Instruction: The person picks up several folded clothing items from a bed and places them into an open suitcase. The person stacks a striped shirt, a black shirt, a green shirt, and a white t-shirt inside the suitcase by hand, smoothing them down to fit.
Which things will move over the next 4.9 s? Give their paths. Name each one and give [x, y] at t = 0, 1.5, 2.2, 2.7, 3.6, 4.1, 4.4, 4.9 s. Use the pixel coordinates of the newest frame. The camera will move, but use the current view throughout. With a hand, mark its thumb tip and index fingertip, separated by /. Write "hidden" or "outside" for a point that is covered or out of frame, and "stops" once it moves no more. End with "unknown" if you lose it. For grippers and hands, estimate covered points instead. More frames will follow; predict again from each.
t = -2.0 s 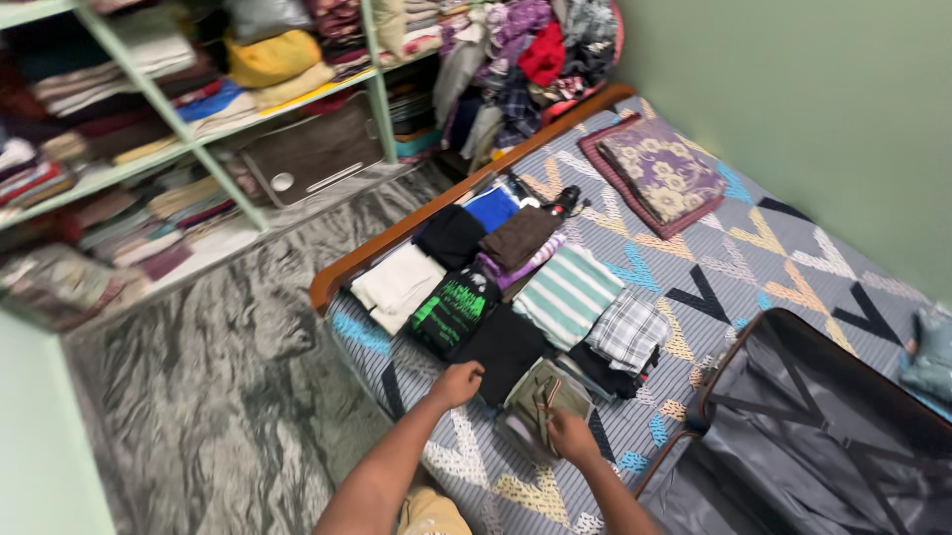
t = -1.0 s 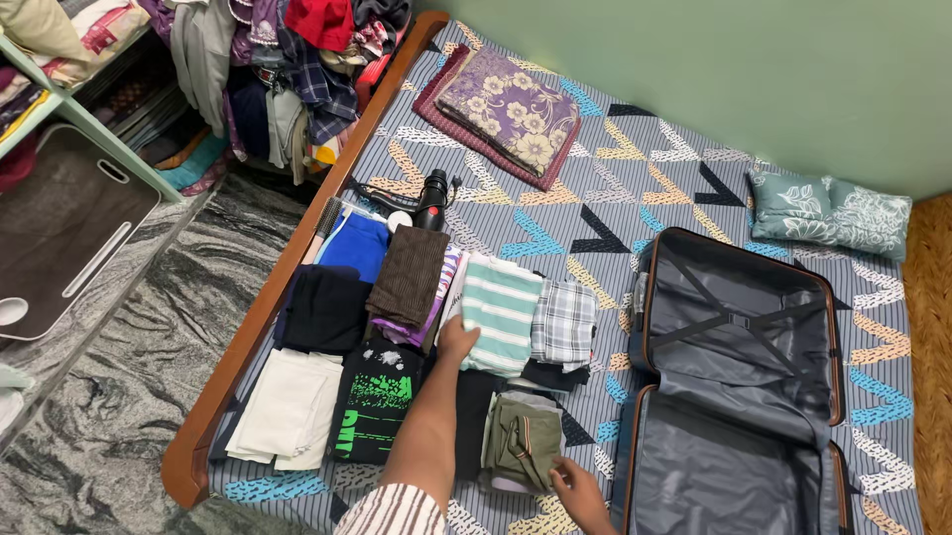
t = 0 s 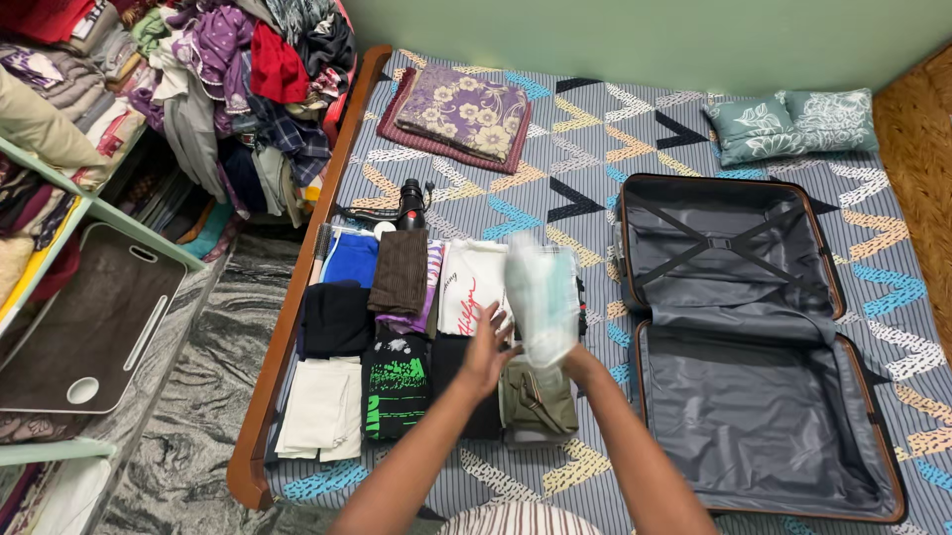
teal and white striped shirt: [541, 300] [523, 304] [526, 288] [512, 290] [496, 303] [525, 292] [584, 296] [638, 373]
left hand: [484, 309]/[513, 305] [446, 288]/[472, 276] [513, 283]/[520, 255] [476, 276]/[493, 265] [458, 289]/[493, 275] [530, 276]/[526, 251] [639, 396]/[630, 334] [580, 302]/[593, 300]
right hand: [535, 320]/[516, 301] [594, 302]/[564, 288] [531, 283]/[524, 263] [515, 306]/[503, 277] [546, 238]/[491, 245] [524, 286]/[521, 261] [643, 338]/[607, 293] [699, 343]/[643, 320]

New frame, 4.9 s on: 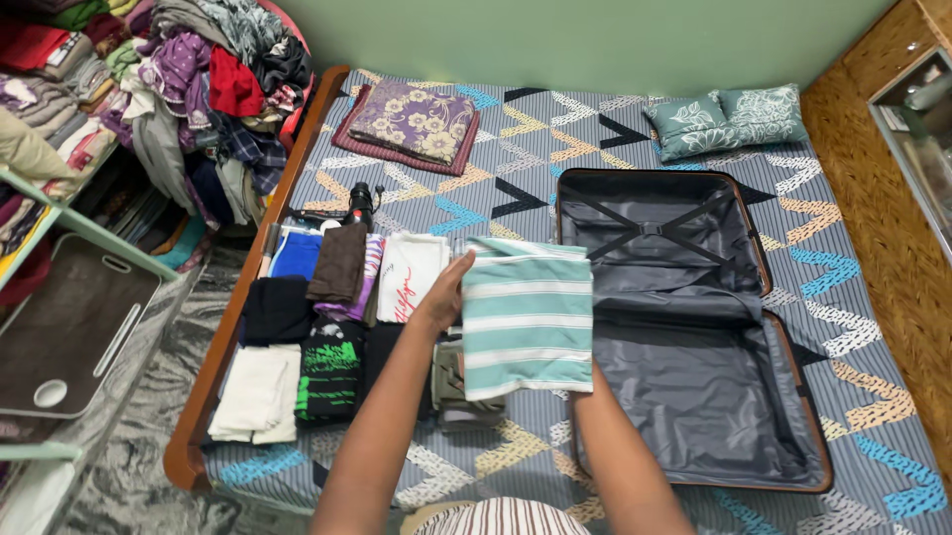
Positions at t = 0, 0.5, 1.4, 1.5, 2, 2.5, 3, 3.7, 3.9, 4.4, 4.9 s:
teal and white striped shirt: [528, 318] [581, 308] [538, 363] [532, 360] [540, 361] [634, 393] [619, 377] [609, 362] [617, 357] [618, 355] [641, 350]
left hand: [470, 255]/[490, 257] [511, 301]/[500, 280] [485, 369]/[498, 354] [485, 365]/[473, 342] [572, 416]/[614, 371] [631, 371]/[633, 354] [600, 356]/[608, 347] [591, 340]/[620, 331] [586, 344]/[621, 332] [546, 349]/[570, 336] [650, 336]/[632, 308]
right hand: [584, 288]/[539, 273] [671, 283]/[619, 266] [584, 323]/[562, 322] [574, 322]/[557, 324] [600, 324]/[557, 332] [674, 354]/[628, 358] [658, 368]/[618, 355] [618, 348]/[597, 337] [635, 338]/[609, 341] [674, 322]/[644, 321] [665, 326]/[634, 318]

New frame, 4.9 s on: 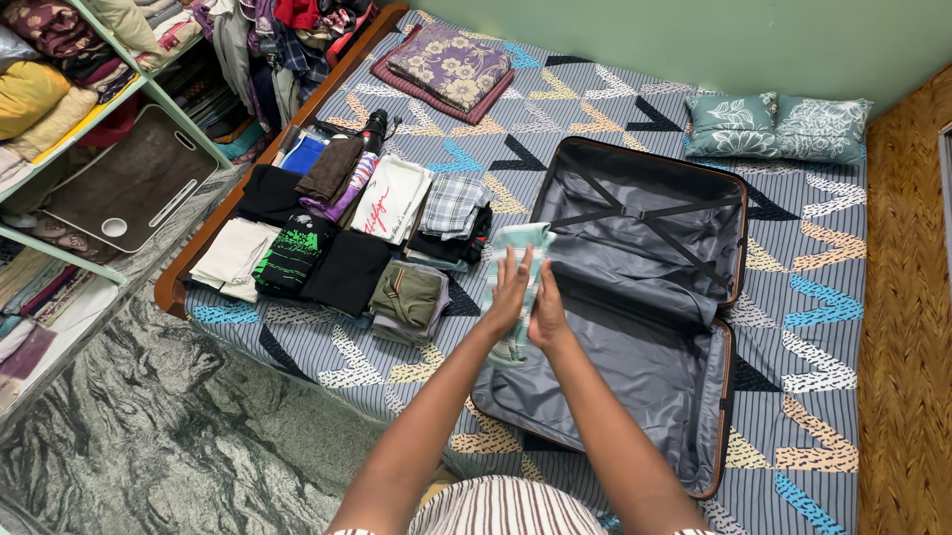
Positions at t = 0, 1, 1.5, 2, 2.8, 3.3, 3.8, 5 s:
teal and white striped shirt: [521, 287] [491, 273] [492, 280] [501, 280] [474, 299] [464, 274] [474, 281] [548, 274]
left hand: [523, 270]/[529, 250] [475, 268]/[494, 249] [413, 259]/[448, 241] [447, 280]/[459, 268] [427, 298]/[449, 273] [436, 277]/[400, 292] [405, 290]/[439, 260] [604, 357]/[604, 305]
right hand: [547, 268]/[527, 258] [589, 280]/[543, 266] [535, 292]/[528, 284] [542, 279]/[536, 271] [532, 267]/[549, 248] [443, 297]/[409, 286] [423, 330]/[407, 310] [582, 280]/[547, 254]

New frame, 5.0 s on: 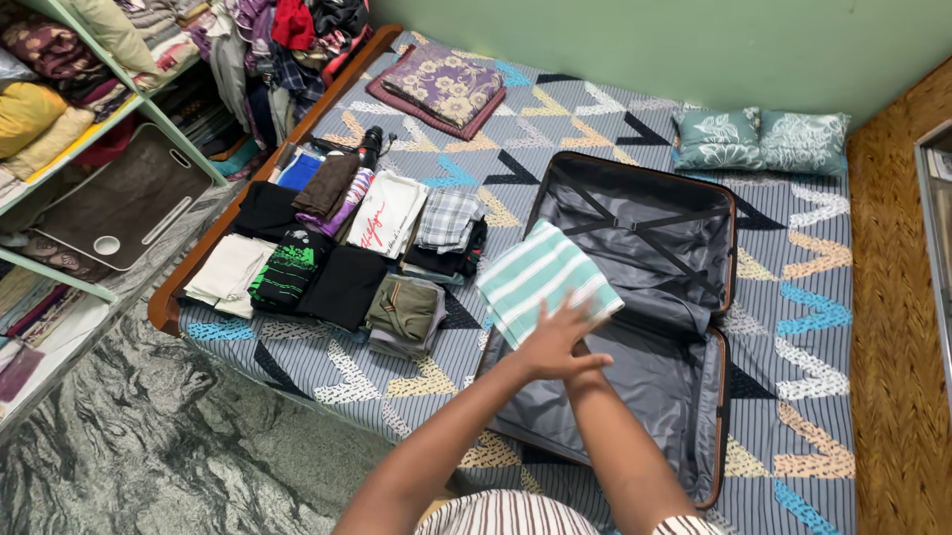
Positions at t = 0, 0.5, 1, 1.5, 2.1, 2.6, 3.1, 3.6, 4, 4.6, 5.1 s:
teal and white striped shirt: [547, 285] [544, 285] [513, 292] [509, 315] [533, 311] [579, 330] [581, 338] [604, 379] [612, 382] [628, 359] [628, 362]
left hand: [605, 366]/[604, 314] [626, 387]/[627, 360] [464, 258]/[503, 241] [437, 277]/[477, 255] [504, 296]/[521, 296] [545, 293]/[566, 298] [542, 242]/[580, 289] [584, 355]/[587, 349] [594, 357]/[588, 354] [601, 351]/[606, 325] [610, 349]/[615, 321]
right hand: [581, 290]/[546, 266] [586, 301]/[557, 275] [497, 294]/[505, 246] [458, 308]/[460, 262] [566, 288]/[576, 264] [686, 321]/[630, 294] [645, 333]/[638, 327] [650, 376]/[662, 386] [656, 374]/[665, 376] [669, 370]/[669, 348] [666, 372]/[681, 343]

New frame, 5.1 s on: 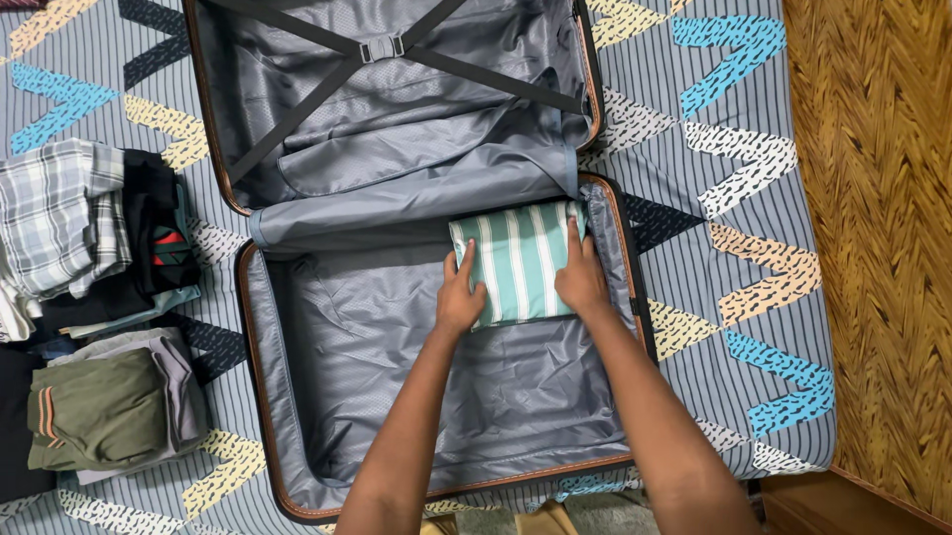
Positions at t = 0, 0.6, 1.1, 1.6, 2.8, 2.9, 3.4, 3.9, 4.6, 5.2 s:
teal and white striped shirt: [518, 265] [521, 260] [524, 259] [524, 259] [541, 285] stops
plain black folded shirt: [15, 424] [15, 424] [15, 424] [15, 424] [15, 424] [15, 424] [15, 424] [40, 441] [6, 450] outside
left hand: [479, 284]/[467, 238] [481, 283]/[468, 241] [521, 264]/[500, 225] [520, 263]/[499, 220] [105, 453]/[58, 439] [75, 463]/[32, 452] [90, 488]/[40, 479] [98, 470]/[89, 455] [60, 477]/[45, 460] outside
right hand: [567, 273]/[574, 218] [571, 265]/[577, 218] [536, 254]/[554, 217] [532, 255]/[553, 219] [139, 421]/[117, 368] [103, 424]/[79, 375] [87, 473]/[64, 437] [146, 482]/[104, 444] [141, 492]/[99, 450] [31, 434]/[58, 445]

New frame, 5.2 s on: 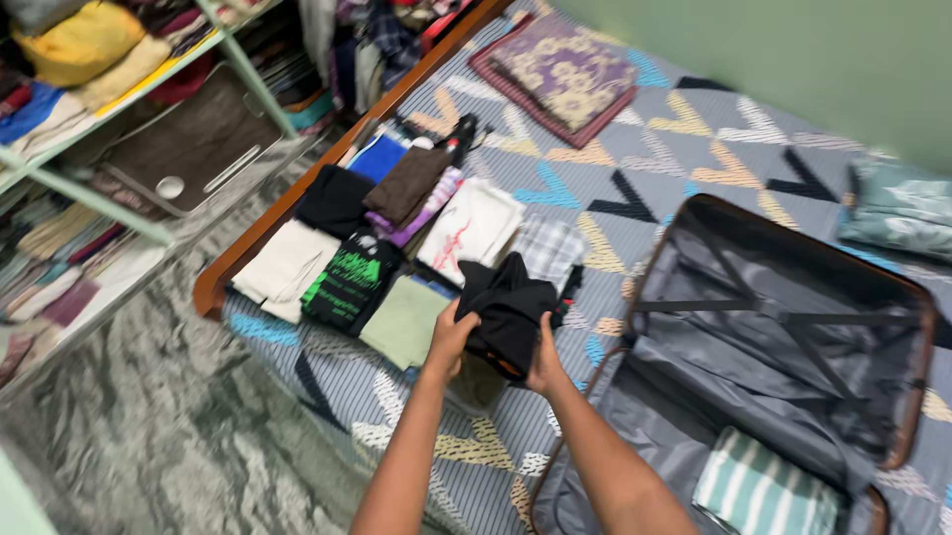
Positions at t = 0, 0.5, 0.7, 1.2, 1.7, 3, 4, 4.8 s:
plain black folded shirt: [507, 314] [618, 394] [672, 410] [733, 441] [841, 520] outside outside [720, 534]
left hand: [477, 320]/[480, 300] [564, 413]/[578, 385] [590, 396]/[636, 394] [755, 451]/[748, 415] [889, 523]/[931, 443] [777, 515]/[766, 488] [671, 495]/[660, 487] [677, 499]/[665, 484]
right hand: [544, 315]/[504, 324] [643, 402]/[648, 340] [711, 442]/[708, 368] [819, 463]/[791, 420] [851, 525]/[834, 486] outside outside outside

